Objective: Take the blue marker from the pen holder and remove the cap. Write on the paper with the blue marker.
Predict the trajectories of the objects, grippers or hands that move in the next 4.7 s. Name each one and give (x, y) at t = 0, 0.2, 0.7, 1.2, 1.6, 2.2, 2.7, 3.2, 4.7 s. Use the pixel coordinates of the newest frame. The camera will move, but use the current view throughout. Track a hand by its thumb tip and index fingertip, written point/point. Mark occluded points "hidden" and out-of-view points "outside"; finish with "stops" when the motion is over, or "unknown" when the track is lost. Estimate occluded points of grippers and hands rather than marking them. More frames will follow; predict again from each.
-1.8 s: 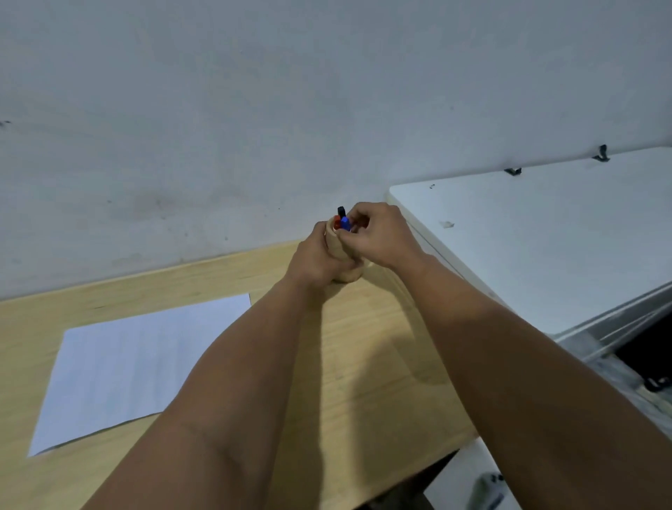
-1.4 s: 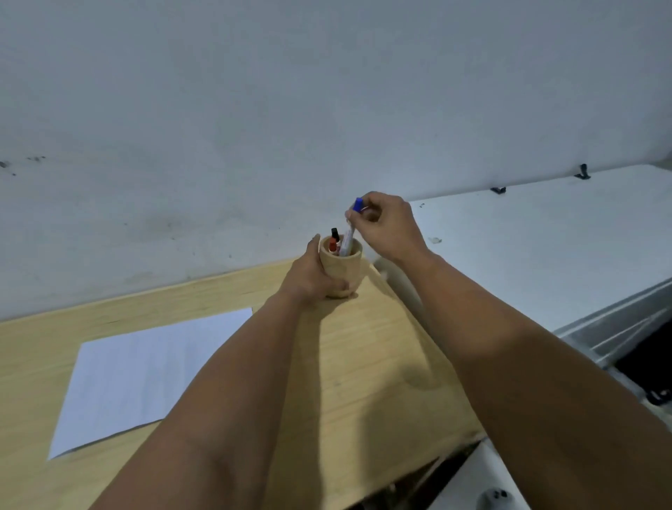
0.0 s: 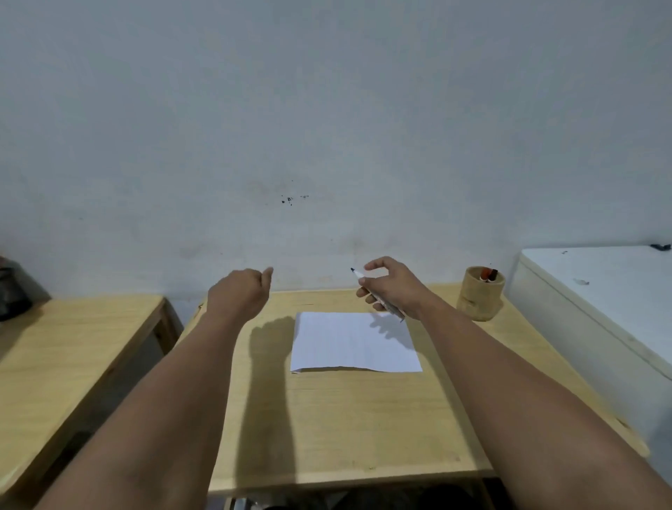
white marker with blue tip: (378, 293) (379, 291) (386, 272) (360, 320) (356, 338) (324, 308) (318, 312) (315, 313) (347, 305)
left hand: (267, 266)/(255, 296) (279, 306)/(264, 313) (274, 326)/(259, 330) (318, 352)/(311, 344) (313, 358)/(305, 340) (310, 359)/(296, 355) (310, 358)/(297, 349) (308, 357)/(289, 332) (264, 332)/(270, 330)
right hand: (363, 281)/(365, 275) (368, 277)/(363, 273) (369, 270)/(367, 267) (350, 322)/(348, 314) (343, 340)/(344, 329) (311, 300)/(308, 311) (305, 310)/(308, 322) (303, 311)/(305, 323) (353, 308)/(353, 304)

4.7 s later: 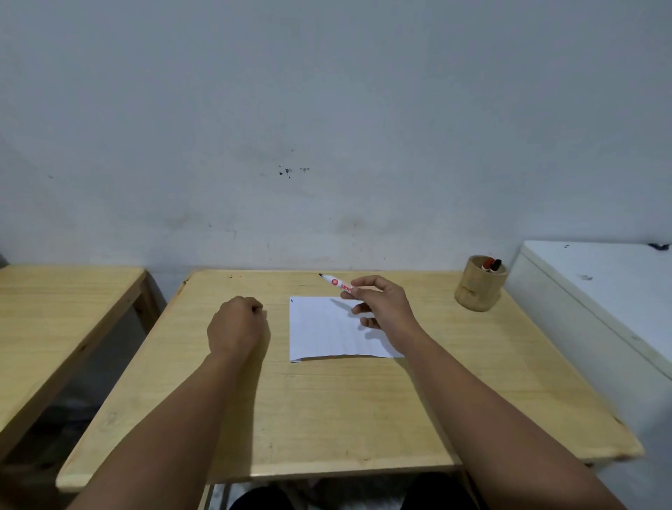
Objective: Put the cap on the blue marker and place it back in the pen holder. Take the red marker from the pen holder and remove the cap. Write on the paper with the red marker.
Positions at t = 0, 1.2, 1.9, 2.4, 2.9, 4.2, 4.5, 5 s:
white marker with blue tip: (348, 288) (400, 276) (496, 242) (483, 267) stops
blue marker cap: hidden (378, 266) (507, 219) (487, 260) stops
white marker with red tip: hidden hidden hidden hidden (518, 220) (359, 255) (368, 255) (315, 314)
red marker cap: (488, 263) (488, 263) (488, 263) (494, 257) (532, 178) hidden hidden (244, 306)
left hand: (255, 312)/(261, 310) (376, 260)/(377, 264) (489, 292)/(456, 251) (498, 292)/(479, 266) (465, 266)/(458, 242) (255, 299)/(239, 299) (264, 293)/(245, 294) (298, 342)/(292, 312)
right hand: (353, 291)/(353, 288) (406, 287)/(405, 282) (499, 243)/(496, 241) (483, 264)/(494, 265) (520, 185)/(516, 187) (356, 253)/(345, 243) (345, 247)/(345, 249) (307, 314)/(306, 302)

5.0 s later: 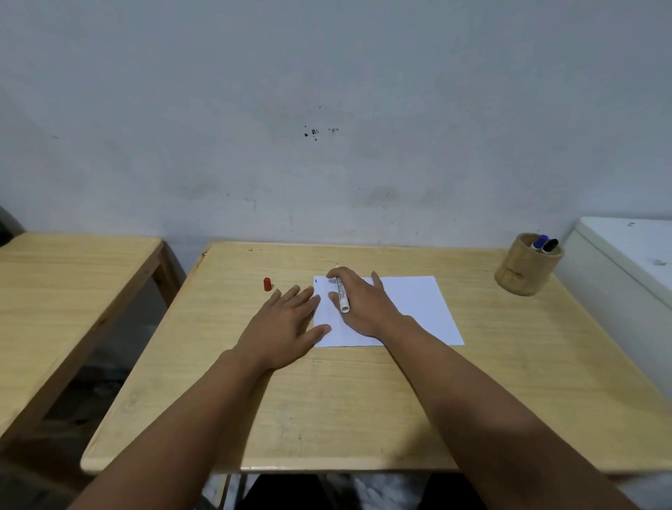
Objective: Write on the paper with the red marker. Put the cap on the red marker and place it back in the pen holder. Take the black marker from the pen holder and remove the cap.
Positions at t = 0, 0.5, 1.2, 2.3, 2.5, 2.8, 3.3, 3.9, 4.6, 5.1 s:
white marker with red tip: (342, 293) (354, 259) (344, 272) (393, 247) (385, 265) (384, 266) (433, 259) (520, 211) (533, 235) (540, 248)
red marker cap: (268, 284) (268, 284) (268, 284) hidden hidden (338, 244) (397, 239) (518, 182) (564, 230) (560, 246)
black marker cap: (550, 245) (550, 245) (550, 245) (550, 245) (550, 245) (550, 245) (550, 245) (550, 245) (550, 245) (572, 227)
left hand: (325, 325)/(317, 292) (324, 324)/(316, 292) (324, 325)/(302, 296) (289, 275)/(283, 265) (275, 283)/(281, 282) (334, 236)/(337, 238) (392, 228)/(397, 233) (520, 166)/(518, 175) (550, 279)/(530, 241) (539, 279)/(530, 245)
right hand: (333, 293)/(332, 280) (336, 248)/(330, 263) (325, 270)/(328, 282) (391, 244)/(391, 247) (386, 271)/(387, 264) (390, 275)/(387, 265) (435, 270)/(433, 257) (511, 226)/(513, 216) (545, 227)/(546, 224) (568, 231)/(568, 231)

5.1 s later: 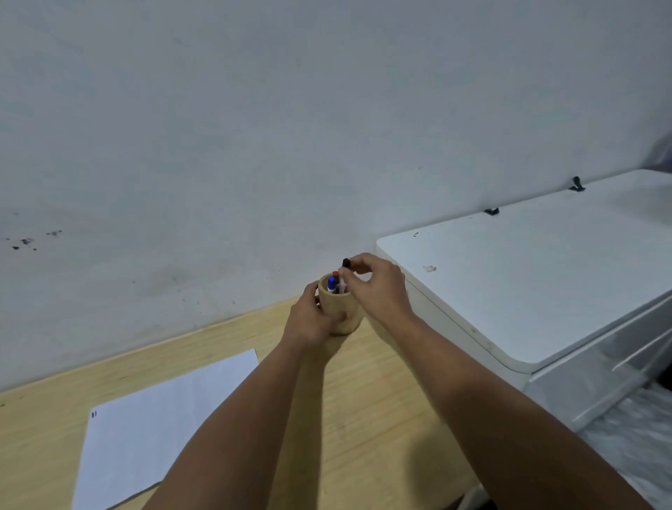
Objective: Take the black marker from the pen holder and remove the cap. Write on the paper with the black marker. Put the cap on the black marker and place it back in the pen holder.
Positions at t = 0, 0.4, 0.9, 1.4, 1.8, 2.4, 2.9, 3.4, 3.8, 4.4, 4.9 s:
white marker with black tip: (343, 282) (315, 266) (68, 396) (160, 319) (164, 343) (134, 389) (130, 393) (134, 387) (141, 349) (133, 392) (155, 374)
black marker cap: (346, 264) (287, 240) (13, 400) (4, 428) outside outside outside outside (1, 453) (23, 415) (85, 380)
left hand: (344, 318)/(330, 285) (265, 266)/(271, 284) outside (31, 444)/(10, 460) (32, 469)/(24, 448) (84, 502)/(67, 456) (81, 502)/(58, 455) (83, 500)/(58, 452) (46, 477)/(25, 449) (21, 405)/(31, 407) (86, 365)/(98, 367)
right hand: (342, 269)/(345, 268) (294, 250)/(283, 241) (58, 407)/(66, 407) (153, 340)/(137, 319) (140, 343)/(129, 345) (106, 396)/(115, 412) (102, 403)/(113, 418) (102, 394)/(110, 410) (136, 337)/(122, 346) (150, 401)/(147, 386) (163, 381)/(155, 373)

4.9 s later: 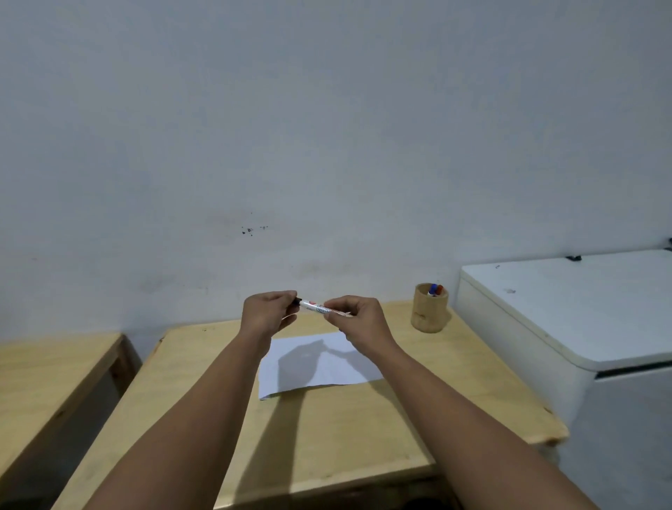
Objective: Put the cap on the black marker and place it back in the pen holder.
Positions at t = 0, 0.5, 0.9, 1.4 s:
white marker with black tip: (326, 310) (379, 300) (437, 261) hidden
black marker cap: (296, 302) (364, 276) (442, 235) (434, 274)
left hand: (293, 296)/(297, 300) (362, 266)/(364, 272) (422, 298)/(403, 269) (439, 313)/(422, 287)
right hand: (330, 315)/(325, 310) (374, 299)/(371, 296) (438, 254)/(437, 256) (419, 277)/(422, 280)

